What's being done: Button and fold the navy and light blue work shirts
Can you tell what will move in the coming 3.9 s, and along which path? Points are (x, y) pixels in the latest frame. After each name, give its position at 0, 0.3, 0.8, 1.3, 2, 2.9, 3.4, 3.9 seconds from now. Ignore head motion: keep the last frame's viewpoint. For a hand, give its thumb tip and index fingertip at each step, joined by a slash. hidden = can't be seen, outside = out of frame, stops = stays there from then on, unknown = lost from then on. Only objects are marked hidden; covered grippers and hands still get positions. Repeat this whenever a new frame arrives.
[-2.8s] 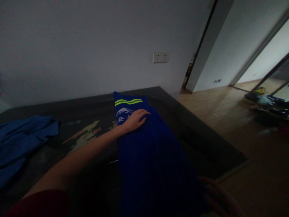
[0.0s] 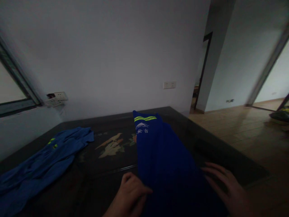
navy work shirt: (166, 160) (165, 164) (164, 163) (164, 166) (158, 165) (159, 171) (154, 161) (153, 152)
right hand: (205, 177)/(201, 171) (167, 147)/(166, 141) (165, 150)/(166, 143) (163, 152)/(162, 144) (163, 162)/(162, 152) (166, 178)/(163, 164) (161, 137)/(161, 131) (163, 138)/(165, 132)

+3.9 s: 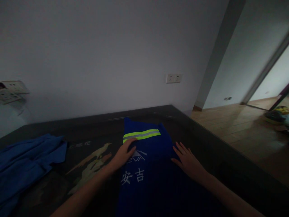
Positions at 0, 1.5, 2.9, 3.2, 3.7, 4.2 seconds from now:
navy work shirt: (156, 184) (154, 177) (155, 178) (155, 177) (156, 177) (155, 179)
left hand: (134, 147)/(137, 139) (129, 119)/(128, 120) (129, 122)/(129, 121) (129, 121)/(129, 119) (139, 129)/(136, 123) (141, 129)/(142, 122)
right hand: (170, 157)/(171, 145) (132, 117)/(133, 119) (133, 122)/(133, 121) (134, 121)/(134, 119) (152, 131)/(154, 126) (160, 127)/(159, 124)

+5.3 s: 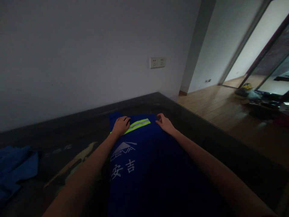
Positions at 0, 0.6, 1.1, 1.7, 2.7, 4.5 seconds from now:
navy work shirt: (151, 172) (152, 170) (152, 177) (152, 178) (166, 215) outside
left hand: (129, 122)/(131, 119) (130, 123)/(132, 119) (135, 135)/(135, 130) (136, 144)/(136, 134) (134, 203)/(142, 183) unknown
right hand: (157, 122)/(157, 117) (167, 131)/(165, 124) (147, 128)/(149, 119) (147, 129)/(146, 121) (171, 166)/(159, 159) outside

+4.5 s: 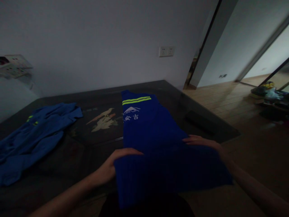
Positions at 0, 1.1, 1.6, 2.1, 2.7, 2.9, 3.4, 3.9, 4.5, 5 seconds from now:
navy work shirt: (156, 145) (152, 126) (152, 149) (160, 121) (149, 125) (150, 124) (148, 120) (148, 120) (148, 122) (150, 120)
left hand: (133, 158)/(141, 152) (133, 132)/(136, 128) outside/(156, 171) (121, 97)/(123, 92) (127, 108)/(128, 110) (126, 105)/(126, 106) (124, 105)/(123, 106) (123, 102)/(124, 103) (123, 104)/(125, 105) (135, 108)/(133, 105)
right hand: (194, 148)/(186, 144) (191, 120)/(184, 117) unknown

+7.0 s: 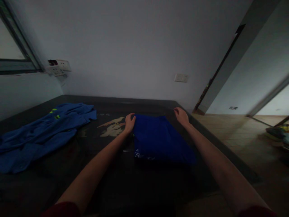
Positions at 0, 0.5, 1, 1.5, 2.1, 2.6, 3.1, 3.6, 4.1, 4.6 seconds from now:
left hand: (135, 117)/(135, 114) (139, 147)/(139, 146) (145, 159)/(149, 152) (133, 172)/(146, 164) (138, 168)/(148, 166) (131, 178)/(139, 175) (146, 160)/(154, 153) (150, 166)/(158, 156) (155, 167)/(162, 157) (157, 171)/(165, 159)
right hand: (175, 111)/(174, 110) (140, 115)/(139, 115) (133, 118)/(135, 116) (134, 118)/(135, 117) (134, 117)/(135, 116) (134, 117)/(135, 116) (134, 118)/(135, 116) (136, 113)/(135, 113) (136, 110)/(135, 110) (132, 114)/(133, 114)

